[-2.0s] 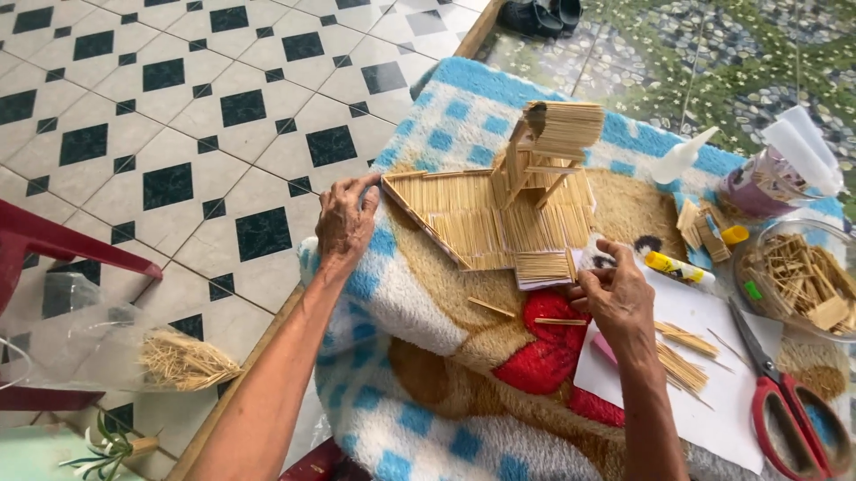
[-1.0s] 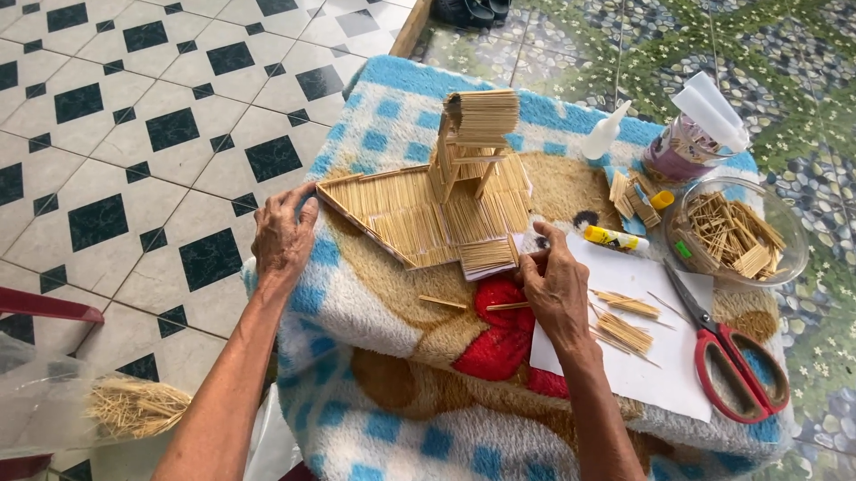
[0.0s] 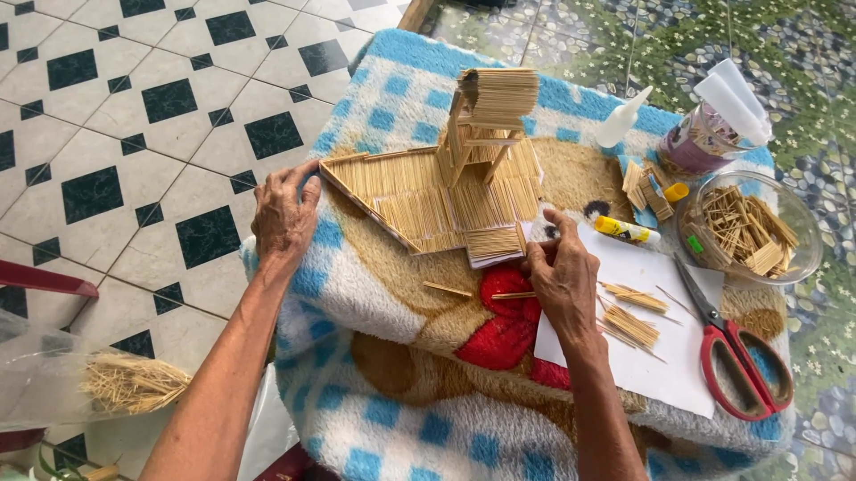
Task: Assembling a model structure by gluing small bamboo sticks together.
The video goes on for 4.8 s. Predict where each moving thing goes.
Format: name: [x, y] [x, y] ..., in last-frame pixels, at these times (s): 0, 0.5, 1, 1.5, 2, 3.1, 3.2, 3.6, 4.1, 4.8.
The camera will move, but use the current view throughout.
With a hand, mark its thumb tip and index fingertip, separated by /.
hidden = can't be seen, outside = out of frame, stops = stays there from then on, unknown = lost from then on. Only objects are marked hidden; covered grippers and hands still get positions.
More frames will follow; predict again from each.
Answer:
left hand: [313, 180]/[316, 162] [307, 176]/[314, 172] [311, 175]/[318, 177] [320, 181]/[326, 171] [314, 182]/[325, 178] [328, 188]/[336, 177] [329, 189]/[336, 176] [312, 179]/[319, 175] [299, 178]/[295, 172] [295, 179]/[287, 172]
right hand: [532, 244]/[544, 214] [570, 193]/[566, 170] [561, 178]/[552, 145] [564, 196]/[559, 163] [555, 204]/[546, 180] [519, 291]/[513, 281] [512, 291]/[508, 284] [522, 304]/[521, 299] [708, 243]/[713, 233] [741, 94]/[760, 70]

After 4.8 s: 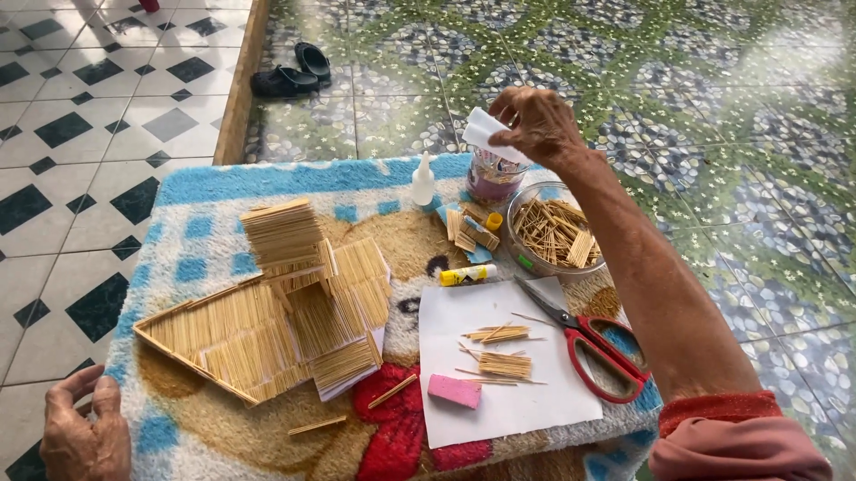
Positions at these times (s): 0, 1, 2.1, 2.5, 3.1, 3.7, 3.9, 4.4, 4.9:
translucent white plastic strip: [494, 143] [494, 143] [491, 118] [510, 97] [368, 293] [396, 249] [389, 211] [363, 201] [384, 234]
left hand: [105, 379]/[93, 374] [109, 380]/[96, 377] [107, 379]/[101, 377] [106, 380]/[99, 376] [103, 384]/[98, 377] [104, 385]/[93, 379] [114, 385]/[112, 378] [118, 381]/[132, 373] [131, 378]/[147, 373]
right hand: [494, 134]/[495, 113] [498, 121]/[497, 112] [494, 129]/[495, 109] [508, 111]/[515, 79] [357, 323]/[358, 280] [376, 264]/[400, 236] [369, 225]/[392, 209] [343, 207]/[371, 196] [363, 229]/[388, 235]

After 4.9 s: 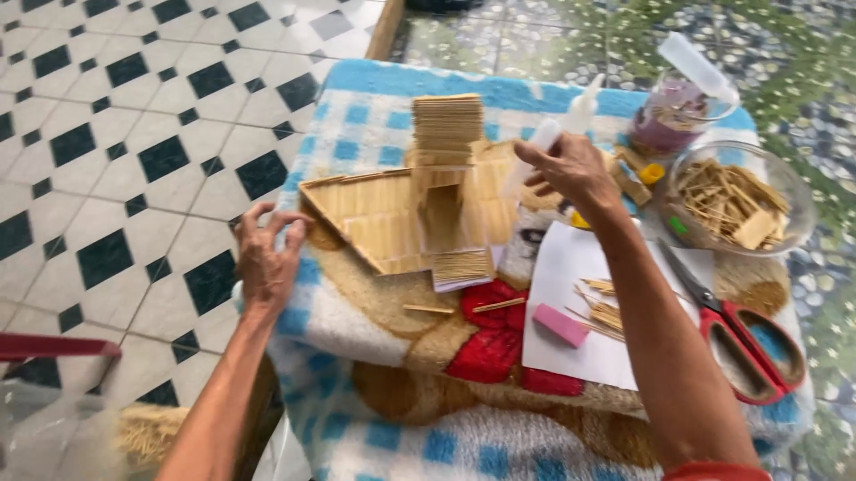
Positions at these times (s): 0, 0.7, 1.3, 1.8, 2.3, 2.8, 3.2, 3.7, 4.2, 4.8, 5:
translucent white plastic strip: [531, 156] [536, 177] [525, 204] [519, 234] [544, 165] [546, 166] [553, 165] [540, 163] [527, 145] stops
left hand: [300, 222]/[309, 223] [305, 228]/[319, 223] [305, 209]/[320, 200] [307, 203]/[321, 187] stops
right hand: [517, 143]/[535, 158] [514, 164]/[528, 174] [507, 196]/[521, 204] [502, 223]/[521, 228] [538, 161]/[547, 153] [544, 160]/[552, 149] [553, 153]/[558, 152] [533, 170]/[542, 154] [510, 159]/[531, 137] [506, 161]/[525, 139] [505, 161]/[524, 139]

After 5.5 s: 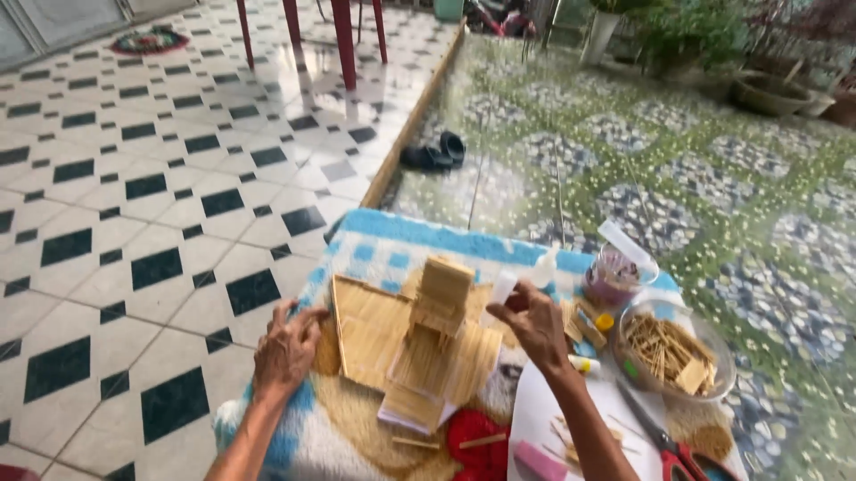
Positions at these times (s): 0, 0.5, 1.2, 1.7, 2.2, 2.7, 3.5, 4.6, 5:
translucent white plastic strip: [498, 297] [500, 300] [496, 302] [510, 307] [518, 323] [530, 379] [567, 443] [497, 297] [497, 297]
left hand: [314, 327]/[326, 313] [311, 323]/[325, 312] [311, 326]/[323, 315] [309, 325]/[320, 317] [299, 322]/[296, 305] [289, 316]/[285, 305] [272, 313]/[273, 304] [293, 329]/[284, 307] [298, 329]/[284, 307]
right hand: [486, 307]/[498, 301] [486, 307]/[508, 301] [484, 311]/[501, 298] [496, 315]/[514, 303] [504, 329]/[523, 318] [513, 389]/[536, 373] [556, 459]/[575, 422] [486, 305]/[505, 295] [486, 304]/[506, 294]

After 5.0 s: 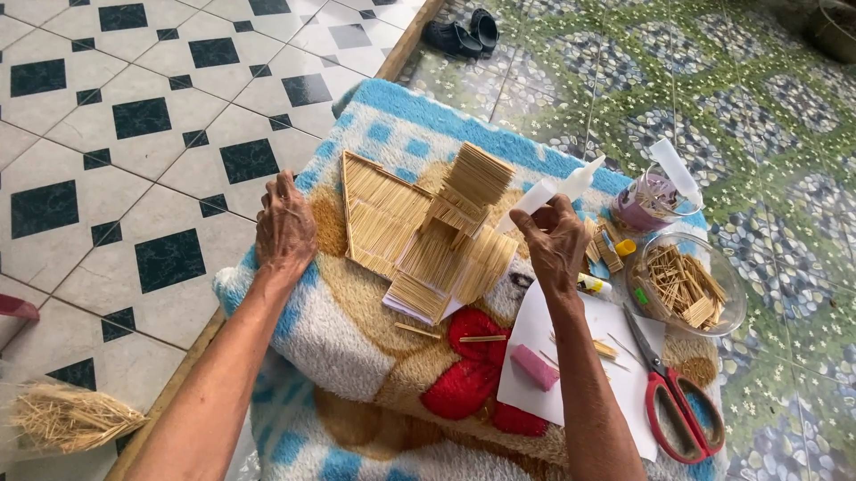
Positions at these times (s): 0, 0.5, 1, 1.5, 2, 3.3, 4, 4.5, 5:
right hand: [515, 210]/[537, 202] [509, 207]/[532, 201] [505, 206]/[528, 201] [503, 205]/[527, 202] [502, 204]/[526, 200] [497, 203]/[523, 206] [506, 209]/[533, 209] [512, 208]/[540, 209] [506, 204]/[534, 208]

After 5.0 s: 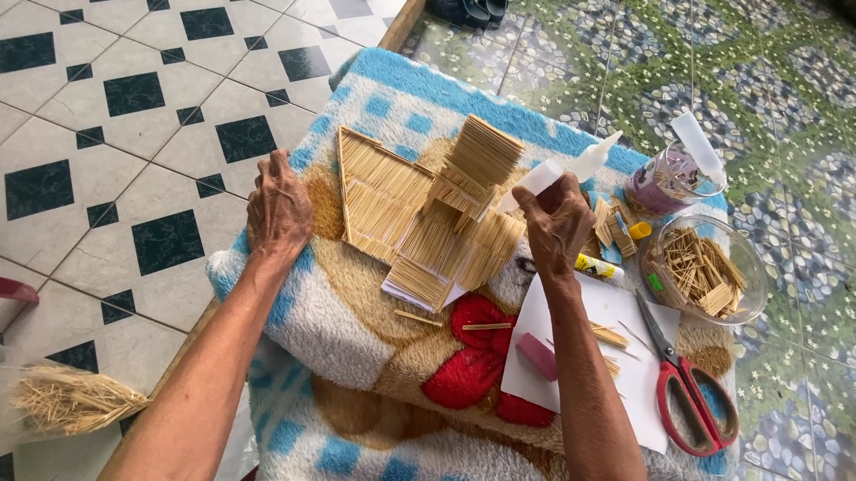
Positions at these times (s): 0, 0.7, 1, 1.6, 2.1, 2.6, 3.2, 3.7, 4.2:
translucent white plastic strip: [531, 184] [544, 191] [542, 190] [546, 192] [552, 199] [558, 204] [560, 203] [556, 213] [551, 229]
right hand: [514, 183]/[544, 188] [527, 190]/[554, 195] [527, 189]/[553, 195] [526, 194]/[556, 198] [537, 200]/[563, 205] [544, 202]/[569, 207] [545, 202]/[572, 207] [539, 215]/[568, 216] [534, 231]/[562, 229]

